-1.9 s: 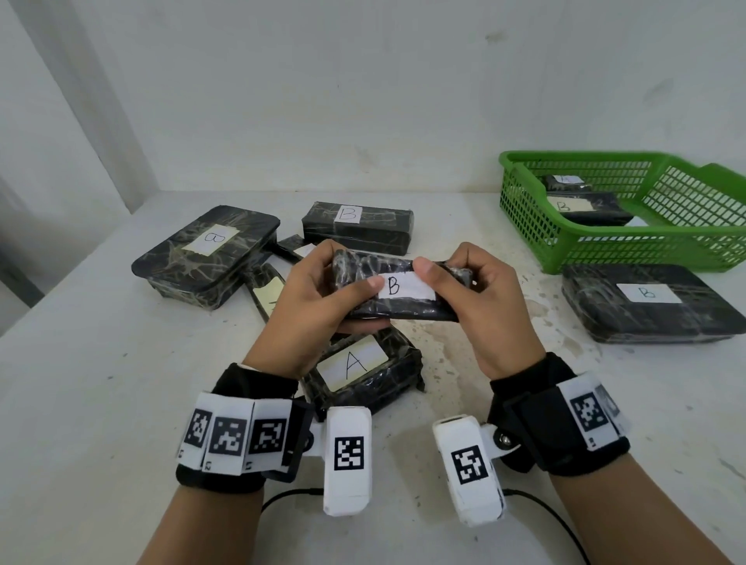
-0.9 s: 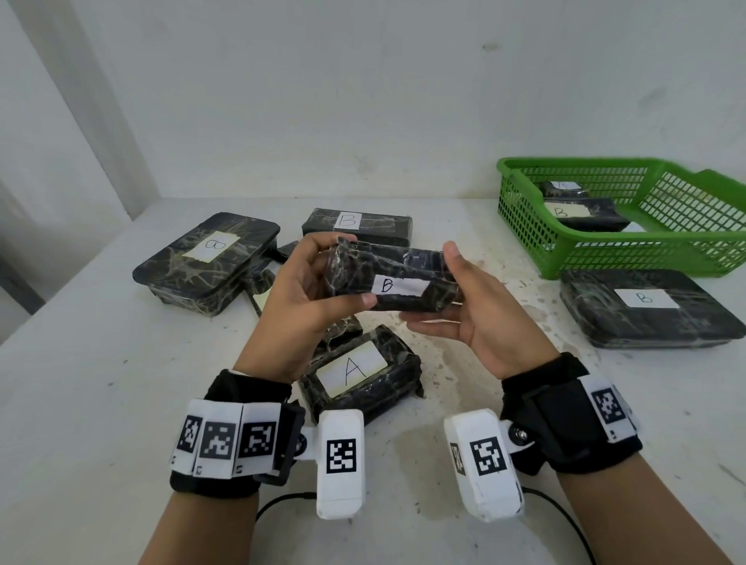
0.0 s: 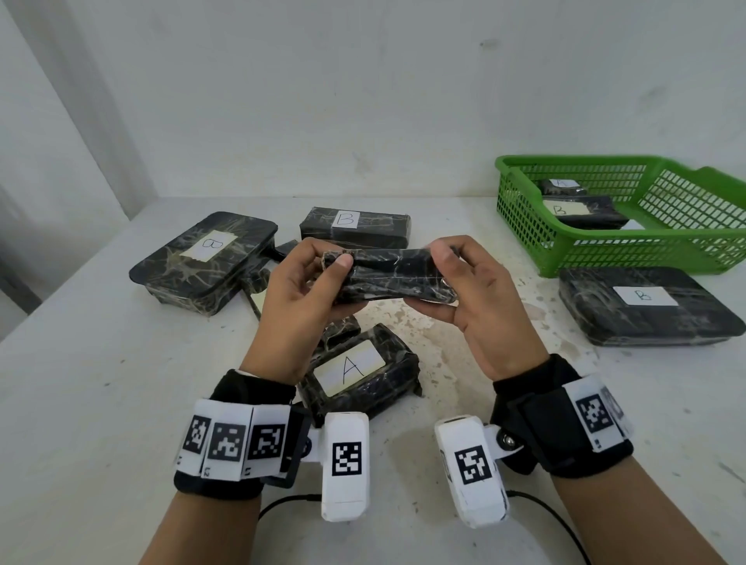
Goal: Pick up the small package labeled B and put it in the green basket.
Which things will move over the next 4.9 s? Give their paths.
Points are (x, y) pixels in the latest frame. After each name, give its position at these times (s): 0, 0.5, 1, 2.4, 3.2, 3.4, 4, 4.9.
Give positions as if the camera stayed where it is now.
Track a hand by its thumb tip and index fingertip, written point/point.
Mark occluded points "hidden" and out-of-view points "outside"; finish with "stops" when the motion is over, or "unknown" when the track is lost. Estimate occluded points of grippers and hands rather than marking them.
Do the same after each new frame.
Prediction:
small black wrapped package labeled B: (389, 275) (403, 281) (406, 278) (396, 280) (394, 287) (392, 278) (389, 265) (388, 289)
left hand: (345, 258)/(352, 263) (373, 272)/(365, 268) (385, 277)/(370, 259) (359, 271)/(355, 278) (375, 279)/(350, 284) (372, 284)/(351, 277) (341, 263)/(346, 241) (356, 271)/(355, 270)
right hand: (435, 253)/(426, 261) (431, 253)/(442, 276) (427, 261)/(448, 273) (428, 251)/(433, 272) (412, 267)/(413, 268) (438, 250)/(421, 241) (445, 248)/(424, 250) (415, 271)/(411, 283)

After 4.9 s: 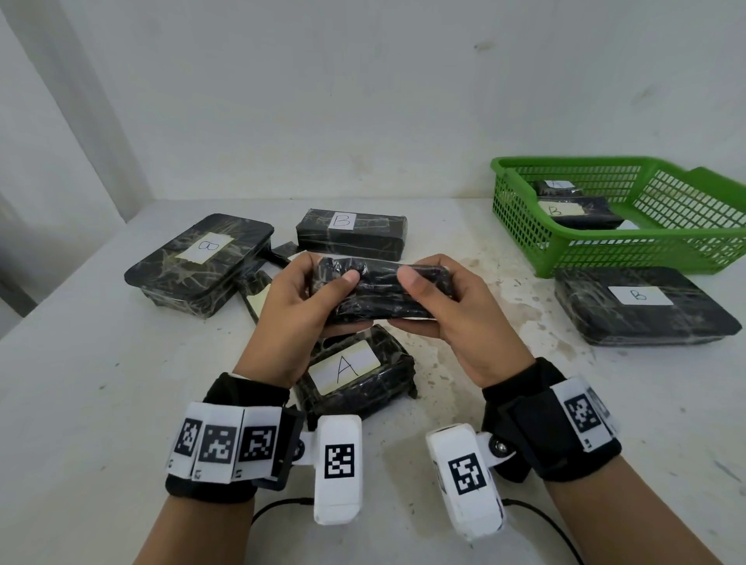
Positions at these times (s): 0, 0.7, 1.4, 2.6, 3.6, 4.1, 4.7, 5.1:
small black wrapped package labeled B: (384, 289) (380, 281) (382, 291) (387, 275) (386, 265) (374, 265) (383, 277) (390, 281)
left hand: (351, 272)/(350, 271) (334, 262)/(345, 259) (360, 265)/(353, 270) (361, 277)/(359, 255) (320, 230)/(345, 239) (325, 246)/(325, 248) (346, 247)/(355, 258) (360, 260)/(362, 256)
right hand: (409, 271)/(406, 283) (421, 263)/(405, 265) (424, 258)/(413, 277) (406, 287)/(413, 265) (421, 273)/(430, 222) (433, 250)/(413, 225) (436, 252)/(425, 260) (430, 253)/(430, 268)

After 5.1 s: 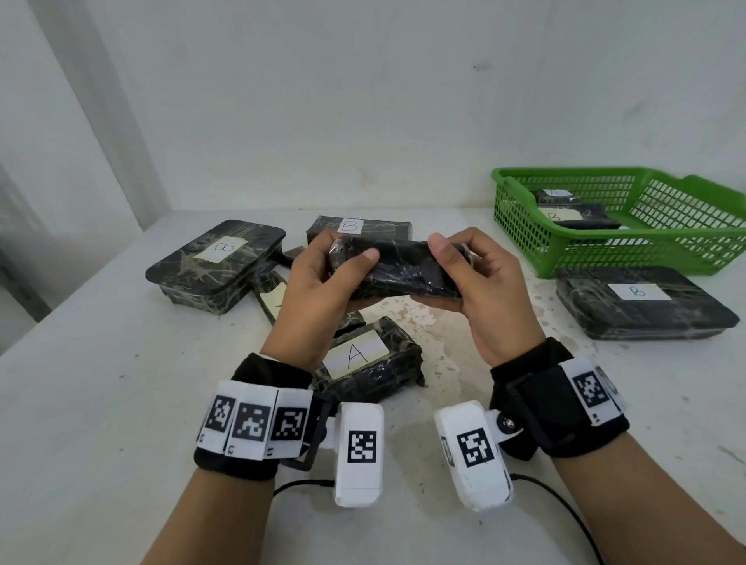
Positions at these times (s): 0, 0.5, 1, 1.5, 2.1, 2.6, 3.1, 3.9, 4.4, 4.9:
small black wrapped package labeled B: (399, 268) (397, 270) (392, 266) (382, 263) (382, 266) (385, 261) (379, 261) (397, 267) (393, 254) (391, 254)
left hand: (371, 249)/(373, 246) (374, 258)/(374, 244) (352, 243)/(364, 244) (363, 252)/(359, 238) (373, 265)/(359, 244) (379, 261)/(361, 235) (358, 248)/(357, 234) (376, 244)/(370, 241) (358, 252)/(353, 226) (350, 245)/(346, 223)
right hand: (436, 240)/(436, 256) (423, 249)/(432, 260) (412, 265)/(427, 252) (420, 264)/(409, 232) (436, 243)/(410, 237) (419, 264)/(415, 225) (402, 276)/(411, 227) (409, 270)/(427, 251) (413, 261)/(424, 226) (437, 249)/(416, 230)

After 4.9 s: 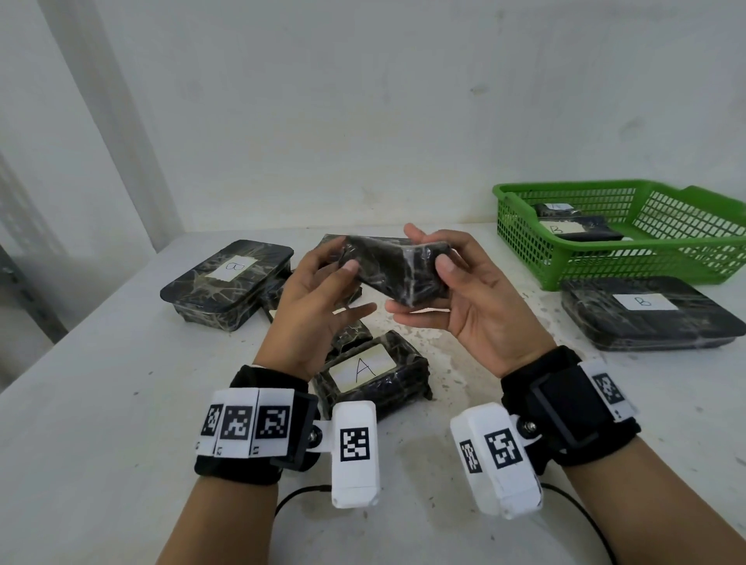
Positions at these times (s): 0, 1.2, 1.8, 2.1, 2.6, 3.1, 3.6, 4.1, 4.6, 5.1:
small black wrapped package labeled B: (396, 269) (406, 290) (397, 289) (399, 290) (406, 274) (409, 268) (411, 264) (412, 278) (407, 284) (403, 288)
left hand: (357, 262)/(352, 240) (391, 282)/(404, 257) (377, 268)/(397, 262) (387, 271)/(395, 263) (400, 295)/(407, 258) (388, 283)/(365, 225) (394, 273)/(390, 227) (399, 285)/(401, 252) (386, 276)/(398, 261) (379, 278)/(388, 267)
right hand: (440, 263)/(419, 245) (419, 277)/(427, 283) (399, 306)/(404, 275) (405, 294)/(412, 284) (442, 248)/(416, 246) (413, 290)/(434, 232) (422, 278)/(420, 244) (433, 262)/(416, 261) (426, 270)/(413, 265) (410, 284)/(403, 269)

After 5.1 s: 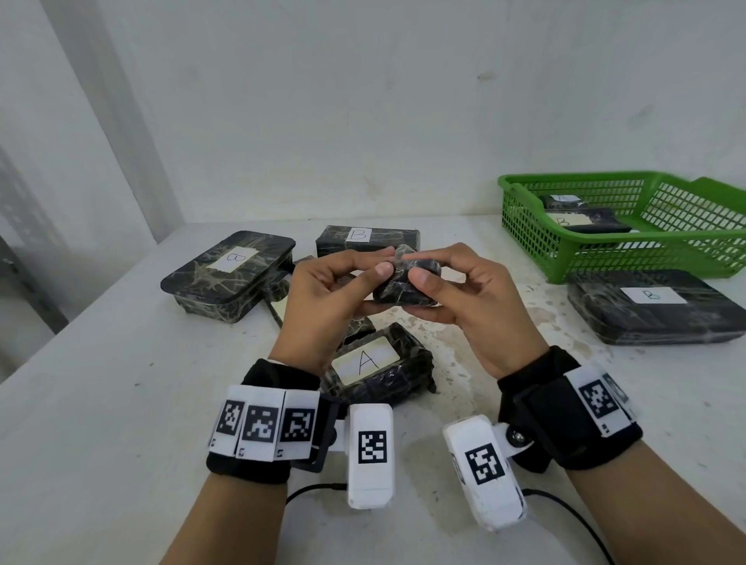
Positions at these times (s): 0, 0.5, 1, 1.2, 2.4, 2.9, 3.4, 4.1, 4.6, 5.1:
small black wrapped package labeled B: (407, 280) (409, 279) (412, 279) (403, 270) (395, 246) (475, 231) (659, 201) (639, 172) (612, 207) (613, 212)
left hand: (382, 268)/(392, 258) (391, 272)/(394, 264) (396, 276)/(397, 261) (382, 267)/(388, 261) (331, 241)/(352, 231) (409, 220)/(431, 200) (549, 203)/(534, 209) (536, 210)/(528, 187) (540, 209)/(527, 182) (542, 207)/(527, 180)
right hand: (414, 275)/(407, 259) (422, 267)/(415, 262) (415, 280)/(418, 265) (402, 288)/(406, 253) (447, 263)/(446, 237) (554, 209)/(521, 223) (738, 183)/(726, 188) (666, 149)/(676, 158) (638, 200)/(651, 207) (657, 195)/(658, 193)

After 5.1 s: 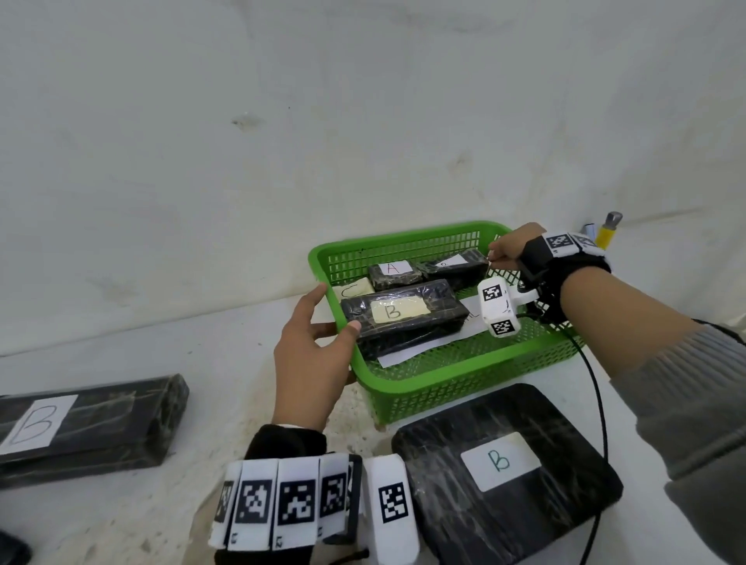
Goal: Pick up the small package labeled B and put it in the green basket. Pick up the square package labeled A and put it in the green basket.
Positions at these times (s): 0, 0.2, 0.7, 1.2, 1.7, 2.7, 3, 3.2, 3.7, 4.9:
left hand: (353, 318)/(329, 277) (353, 319)/(329, 280) (310, 364)/(287, 335) outside unknown
right hand: (492, 252)/(494, 245) (490, 247)/(483, 247) (412, 293)/(401, 279) outside outside outside outside outside outside outside

